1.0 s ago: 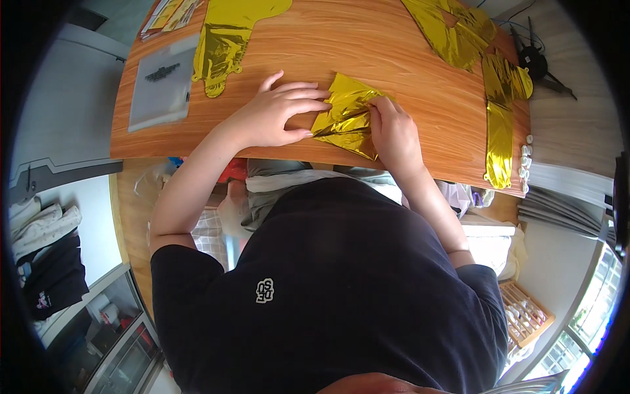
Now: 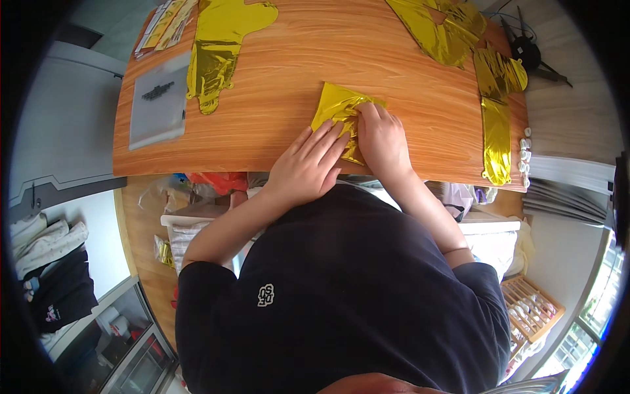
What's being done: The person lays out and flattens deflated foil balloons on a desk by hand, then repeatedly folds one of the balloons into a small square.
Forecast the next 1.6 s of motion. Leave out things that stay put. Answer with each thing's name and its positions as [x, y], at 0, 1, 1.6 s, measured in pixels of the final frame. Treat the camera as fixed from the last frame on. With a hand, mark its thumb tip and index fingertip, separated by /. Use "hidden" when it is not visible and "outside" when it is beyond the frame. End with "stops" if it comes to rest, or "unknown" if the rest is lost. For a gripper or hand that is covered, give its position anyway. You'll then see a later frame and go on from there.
folded gold foil balloon: [346, 120] [345, 139] [365, 82]
left hand: [336, 169]/[346, 136] [330, 177]/[336, 151] [302, 130]/[292, 79]
right hand: [362, 117]/[360, 112] [367, 182]/[359, 159] [389, 93]/[401, 62]

